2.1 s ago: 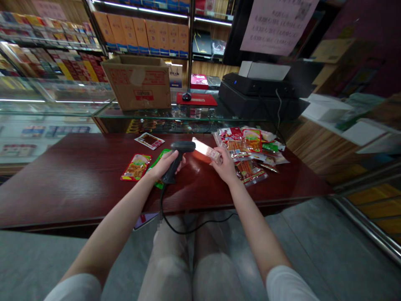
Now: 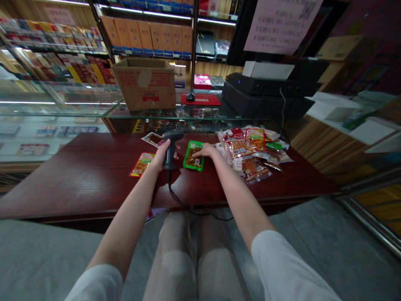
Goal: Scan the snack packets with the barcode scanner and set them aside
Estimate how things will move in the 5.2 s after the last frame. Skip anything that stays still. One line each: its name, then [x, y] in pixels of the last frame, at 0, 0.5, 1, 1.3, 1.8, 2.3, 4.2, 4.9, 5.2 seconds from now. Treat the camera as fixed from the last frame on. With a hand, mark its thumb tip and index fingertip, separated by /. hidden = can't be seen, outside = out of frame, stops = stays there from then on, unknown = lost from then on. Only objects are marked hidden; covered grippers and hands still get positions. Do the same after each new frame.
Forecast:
black barcode scanner: [170, 146] [172, 146] [174, 146] [177, 148] [183, 152] [187, 155] [158, 148] [171, 144] [180, 147]
green snack packet with clear window: [195, 156] [196, 156] [206, 142] [219, 135] [219, 134] [220, 133] [237, 142] stops
small white-edged packet of dark snack: [153, 140] [153, 140] [153, 140] [153, 140] [153, 140] [153, 140] hidden [212, 135] [210, 138]
left hand: [171, 137]/[178, 144] [174, 139]/[180, 147] [176, 140]/[181, 147] [178, 142]/[184, 150] [186, 146]/[190, 156] [191, 149]/[193, 158] [156, 142]/[166, 146] [175, 138]/[178, 145] [183, 140]/[187, 148]
right hand: [192, 158]/[200, 151] [192, 159]/[195, 152] [201, 142]/[204, 139] [215, 135]/[218, 133] unknown

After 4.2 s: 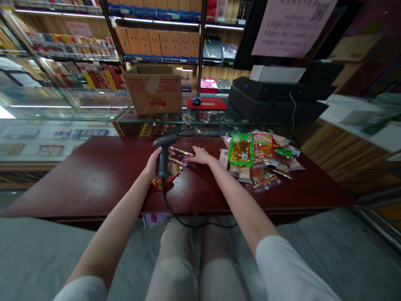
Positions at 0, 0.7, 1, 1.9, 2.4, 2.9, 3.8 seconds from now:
black barcode scanner: [164, 152] [177, 149] [186, 152] [167, 162] [170, 152] [164, 157] [183, 160]
small white-edged packet of dark snack: hidden [218, 140] [216, 143] [221, 151] [208, 150] [212, 151] hidden
small red and yellow snack packet: [168, 175] [168, 175] [168, 175] [168, 175] [168, 175] [188, 164] [213, 146]
left hand: [162, 147]/[172, 151] [181, 144]/[183, 150] [189, 146]/[192, 153] [171, 152]/[175, 160] [171, 143]/[180, 152] [165, 148]/[172, 158] [184, 153]/[188, 163]

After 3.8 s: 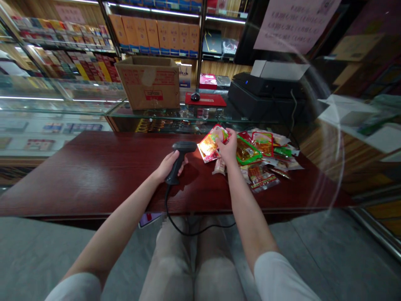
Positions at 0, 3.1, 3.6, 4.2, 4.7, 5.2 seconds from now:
black barcode scanner: [179, 158] [276, 156] [275, 154] [274, 151] [282, 144] [255, 141]
green snack packet with clear window: [246, 150] [220, 161] [203, 167] [203, 167] [198, 164] [180, 166]
small red and yellow snack packet: [212, 144] [191, 145] stops
left hand: [181, 150]/[185, 161] [226, 153]/[218, 147] [212, 155]/[204, 149] [211, 155]/[205, 150] [205, 150]/[203, 148] [217, 149]/[207, 143]
right hand: [217, 140]/[224, 129] [267, 145]/[264, 145] unknown

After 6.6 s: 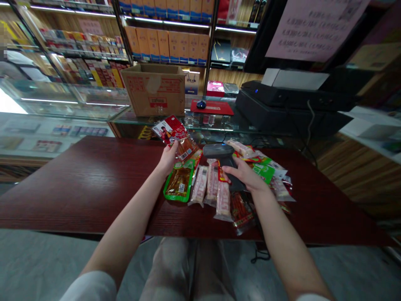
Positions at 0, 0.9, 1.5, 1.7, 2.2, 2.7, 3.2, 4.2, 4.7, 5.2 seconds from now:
black barcode scanner: [228, 166] [251, 184] [231, 165] [228, 172] [224, 177] [221, 179] [226, 178] [229, 177] stops
green snack packet with clear window: [180, 181] [180, 181] [182, 180] [182, 178] [158, 153] [153, 152] [148, 158] [143, 165] stops
small white-edged packet of dark snack: hidden hidden hidden hidden [186, 181] [186, 181] [186, 181] [183, 174] [182, 171] [179, 161]
clear snack packet with red top: [177, 138] [155, 158] [162, 156] stops
left hand: [180, 139]/[183, 141] [157, 155]/[152, 152] [191, 177]/[176, 171] [189, 175]/[175, 167] [164, 153]/[159, 150] [161, 149]/[157, 144] [151, 158]/[140, 152] [190, 173]/[181, 165] [182, 167]/[177, 159] [181, 163]/[178, 159]
right hand: [220, 168]/[219, 163] [246, 188]/[243, 186] [224, 163]/[223, 163] [221, 164]/[221, 164] [218, 172]/[220, 170] [211, 175]/[216, 173] [221, 173]/[222, 172] [226, 173]/[224, 172] stops

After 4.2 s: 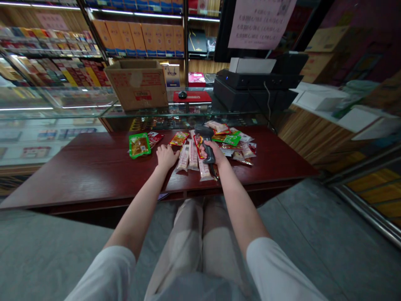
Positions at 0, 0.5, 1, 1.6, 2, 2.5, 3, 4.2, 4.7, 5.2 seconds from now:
green snack packet with clear window: [139, 145] [139, 145] [139, 145] [139, 145] [139, 145] [126, 143] stops
small white-edged packet of dark snack: [172, 146] [170, 144] [167, 135] [171, 136] [157, 132] [153, 141] [145, 147] [141, 149] stops
small red and yellow snack packet: [179, 138] [179, 138] [179, 138] [179, 138] [179, 138] [179, 138] [179, 138] hidden [168, 124] [170, 126]
clear snack packet with red top: [154, 139] [154, 139] [154, 139] [154, 139] [146, 143] [135, 149] [125, 155] stops
left hand: [179, 152]/[171, 147] [172, 148]/[166, 142] [170, 142]/[168, 141] [171, 144]/[170, 140] [156, 141]/[142, 133] [157, 141]/[153, 134] [154, 151]/[148, 146] unknown

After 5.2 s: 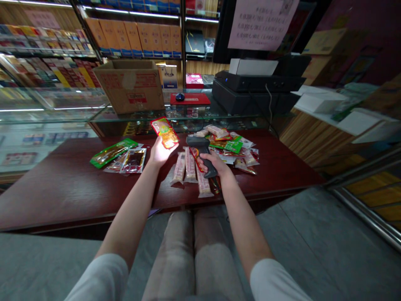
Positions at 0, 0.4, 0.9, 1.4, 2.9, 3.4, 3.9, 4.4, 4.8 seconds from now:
black barcode scanner: [205, 156] [206, 155] [209, 150] [205, 150] [205, 151] [206, 150] [205, 154] [212, 148] [228, 150]
white and pink snack bar packet: [179, 168] [179, 168] [178, 168] [165, 143] [139, 154] stops
small red and yellow snack packet: [165, 133] [160, 142] [147, 159] stops
white and pink snack bar packet: [190, 166] [190, 166] [190, 166] [190, 166] [190, 166] [163, 151] [169, 143] [149, 147] [145, 155]
left hand: [161, 134]/[170, 130] [156, 138]/[159, 139] [178, 165]/[172, 162] [170, 151]/[164, 142] [175, 156]/[172, 156] [166, 153]/[161, 143] [172, 151]/[167, 135] [153, 148]/[147, 143] [200, 174]/[188, 160]
right hand: [200, 155]/[202, 157] [202, 154]/[203, 154] [206, 149]/[207, 150] [200, 148]/[202, 149] [199, 150]/[203, 152] [200, 150]/[202, 150] [198, 155]/[203, 157] [205, 148]/[208, 151] [220, 143]/[224, 145]

